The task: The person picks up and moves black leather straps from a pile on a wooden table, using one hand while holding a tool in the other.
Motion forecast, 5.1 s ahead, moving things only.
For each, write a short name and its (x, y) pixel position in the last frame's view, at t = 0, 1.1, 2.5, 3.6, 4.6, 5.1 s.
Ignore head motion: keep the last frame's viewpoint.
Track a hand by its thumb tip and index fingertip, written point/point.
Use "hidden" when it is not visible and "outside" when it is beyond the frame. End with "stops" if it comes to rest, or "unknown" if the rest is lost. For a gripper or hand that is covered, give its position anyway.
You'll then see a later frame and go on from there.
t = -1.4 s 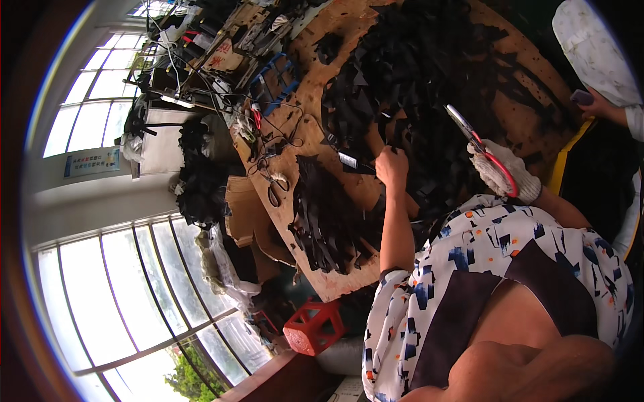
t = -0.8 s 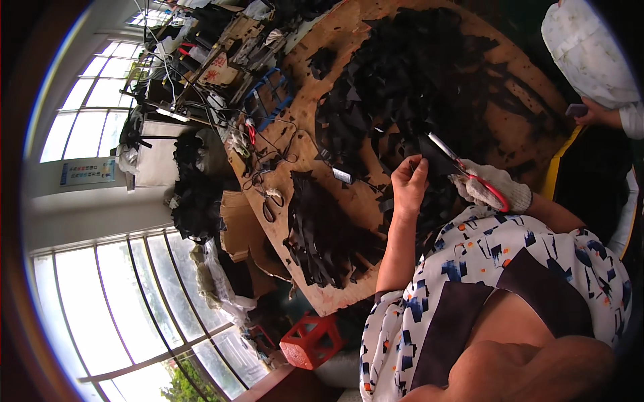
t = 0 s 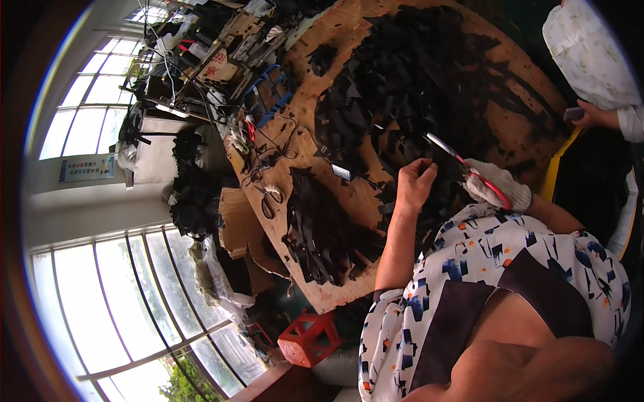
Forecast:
red-handled scissors: (465, 167) (476, 147) (465, 168) (465, 171) (482, 153) (477, 157)
black leather strap: (442, 171) (331, 251) hidden hidden hidden hidden
black leather strap: hidden hidden (435, 165) (441, 173) (330, 223) hidden
left hand: (434, 162)/(436, 163) (280, 245)/(293, 230) (427, 153)/(426, 155) (432, 153)/(433, 156) (348, 171)/(349, 166) (415, 139)/(410, 133)
right hand: (467, 175)/(460, 170) (477, 140)/(471, 152) (465, 174)/(456, 166) (469, 180)/(459, 168) (490, 147)/(478, 157) (486, 150)/(476, 161)

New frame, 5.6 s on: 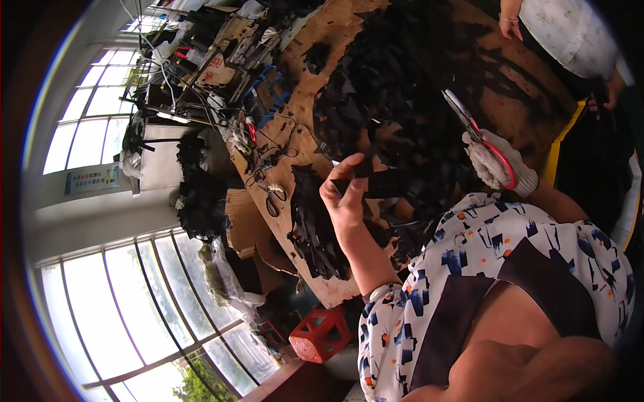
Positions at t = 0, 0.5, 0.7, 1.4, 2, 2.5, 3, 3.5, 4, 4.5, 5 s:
red-handled scissors: (476, 135) (469, 131) (469, 121) (474, 160) (472, 161) (473, 155) (489, 141) (493, 141) (479, 146) (475, 153) (475, 154)
black leather strap: (387, 184) (447, 164) (459, 174) (446, 160) (448, 162) (451, 171) (340, 234) hidden hidden hidden hidden
black leather strap: hidden hidden hidden hidden hidden hidden hidden (450, 133) (441, 151) (452, 153) (455, 157)
left hand: (365, 165)/(362, 148) (439, 145)/(435, 142) (456, 155)/(452, 153) (434, 142)/(436, 150) (438, 144)/(439, 150) (440, 153)/(440, 155) (301, 228)/(309, 217) (448, 119)/(438, 120) (429, 129)/(431, 133) (442, 139)/(443, 145) (446, 144)/(448, 148)
right hand: (486, 128)/(474, 140) (466, 145)/(460, 126) (461, 138)/(457, 113) (472, 166)/(464, 158) (473, 171)/(467, 163) (479, 156)/(468, 159) (496, 135)/(484, 146) (500, 136)/(489, 145) (489, 137)/(476, 146) (481, 149)/(469, 158) (477, 159)/(473, 159)

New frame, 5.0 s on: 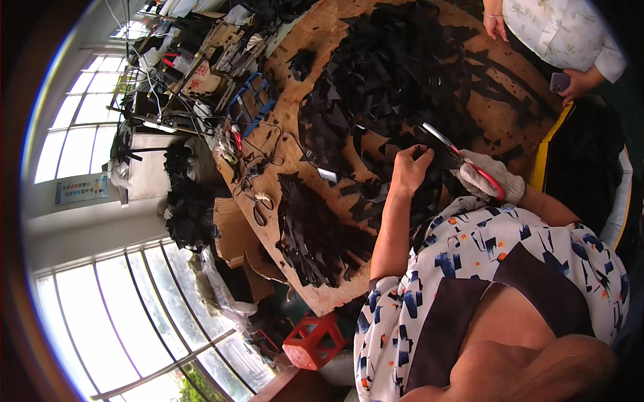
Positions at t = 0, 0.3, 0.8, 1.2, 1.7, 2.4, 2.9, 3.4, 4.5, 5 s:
red-handled scissors: (460, 158) (462, 153) (466, 148) (469, 152) (457, 149) (456, 157) (453, 157) (457, 145) (485, 137) (478, 138)
black leather strap: (440, 161) (440, 169) (339, 224) hidden hidden hidden hidden hidden hidden hidden
black leather strap: hidden hidden hidden (381, 126) (411, 156) (432, 159) (430, 158) (438, 167) hidden hidden
left hand: (430, 149)/(432, 153) (429, 153)/(430, 155) (298, 217)/(304, 211) (374, 125)/(367, 134) (398, 139)/(400, 144) (423, 145)/(424, 152) (422, 148)/(423, 152) (437, 161)/(437, 163) (422, 119)/(414, 119) (432, 124)/(423, 125)
right hand: (463, 163)/(458, 163) (467, 147)/(458, 159) (472, 142)/(464, 153) (471, 146)/(462, 157) (460, 140)/(452, 152) (458, 163)/(449, 161) (458, 161)/(451, 164) (452, 168)/(444, 145) (490, 129)/(479, 134) (483, 130)/(473, 136)

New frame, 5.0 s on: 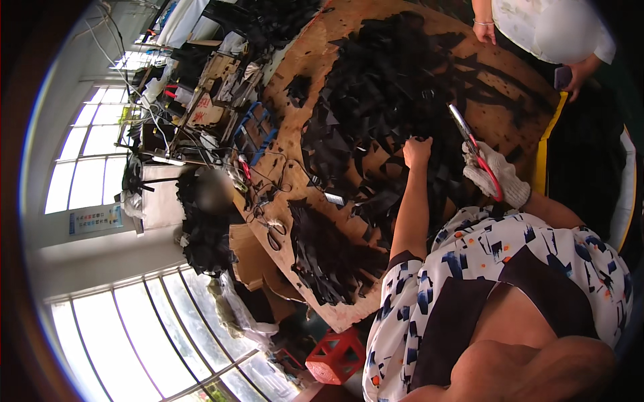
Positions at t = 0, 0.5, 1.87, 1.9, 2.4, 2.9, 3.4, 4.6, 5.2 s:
red-handled scissors: (474, 148) (470, 148) (464, 167) (464, 167) (462, 158) (473, 148) (481, 150) (448, 140) (459, 175)
black leather strap: (428, 141) (425, 157) (445, 168) (445, 167) (448, 178) (351, 234) hidden hidden hidden
black leather strap: hidden hidden hidden hidden hidden hidden (422, 153) (443, 179) (433, 175)
left hand: (430, 137)/(422, 139) (413, 140)/(412, 141) (436, 158)/(437, 158) (435, 158)/(436, 158) (441, 163)/(439, 161) (288, 236)/(304, 230) (423, 161)/(416, 154) (428, 173)/(426, 166) (420, 166)/(422, 168)
right hand: (478, 140)/(468, 147) (475, 139)/(465, 151) (466, 156)/(465, 178) (466, 156)/(466, 179) (459, 176)/(454, 155) (473, 139)/(465, 147) (483, 144)/(475, 148) (446, 159)/(434, 136) (465, 163)/(453, 168)

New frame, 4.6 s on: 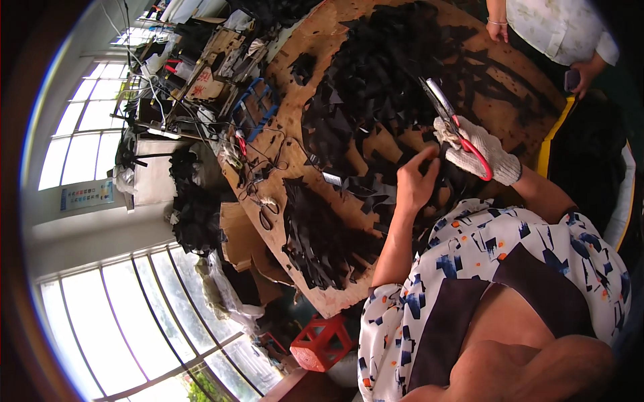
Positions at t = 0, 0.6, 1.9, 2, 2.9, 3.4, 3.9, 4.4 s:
red-handled scissors: (455, 127) (462, 164) (456, 159) (455, 159) (452, 159) (473, 132) (467, 147) (463, 148)
black leather strap: (447, 166) (436, 161) (438, 165) (437, 165) (441, 177) (302, 274) hidden hidden
left hand: (432, 158)/(430, 151) (424, 150)/(426, 153) (428, 157)/(430, 158) (428, 157)/(429, 158) (432, 154)/(430, 157) (253, 316)/(261, 293) (399, 191)/(400, 186) (408, 191)/(404, 176)
right hand: (451, 145)/(441, 121) (469, 153)/(457, 156) (460, 158)/(450, 160) (459, 158)/(448, 160) (451, 177)/(449, 146) (474, 124)/(464, 133) (466, 146)/(459, 150) (464, 141)/(460, 150)

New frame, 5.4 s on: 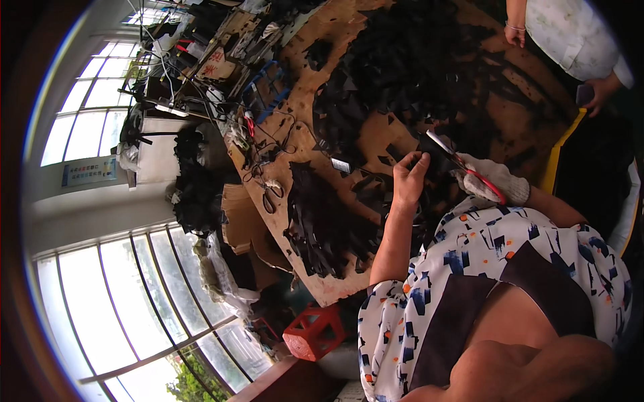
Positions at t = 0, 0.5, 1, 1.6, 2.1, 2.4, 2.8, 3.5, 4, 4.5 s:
red-handled scissors: (463, 165) (465, 165) (464, 166) (472, 149) (461, 153) (461, 157) (469, 155) (469, 150) (477, 141) (474, 144)
black leather strap: (437, 162) (440, 164) (443, 167) (360, 184) (273, 291) (306, 219) (323, 205) hidden hidden hidden
left hand: (428, 152)/(432, 157) (431, 154)/(433, 159) (435, 157)/(439, 159) (320, 184)/(313, 174) (226, 325)/(217, 307) (281, 203)/(276, 200) (307, 168)/(299, 170) (400, 176)/(395, 177) (396, 180)/(397, 181) (421, 140)/(417, 131)
right hand: (463, 170)/(455, 165) (466, 172)/(455, 165) (468, 173)/(456, 163) (478, 145)/(466, 155) (466, 150)/(458, 159) (459, 158)/(454, 164) (471, 157)/(463, 158) (475, 151)/(460, 152) (488, 140)/(470, 145) (484, 138)/(470, 148)

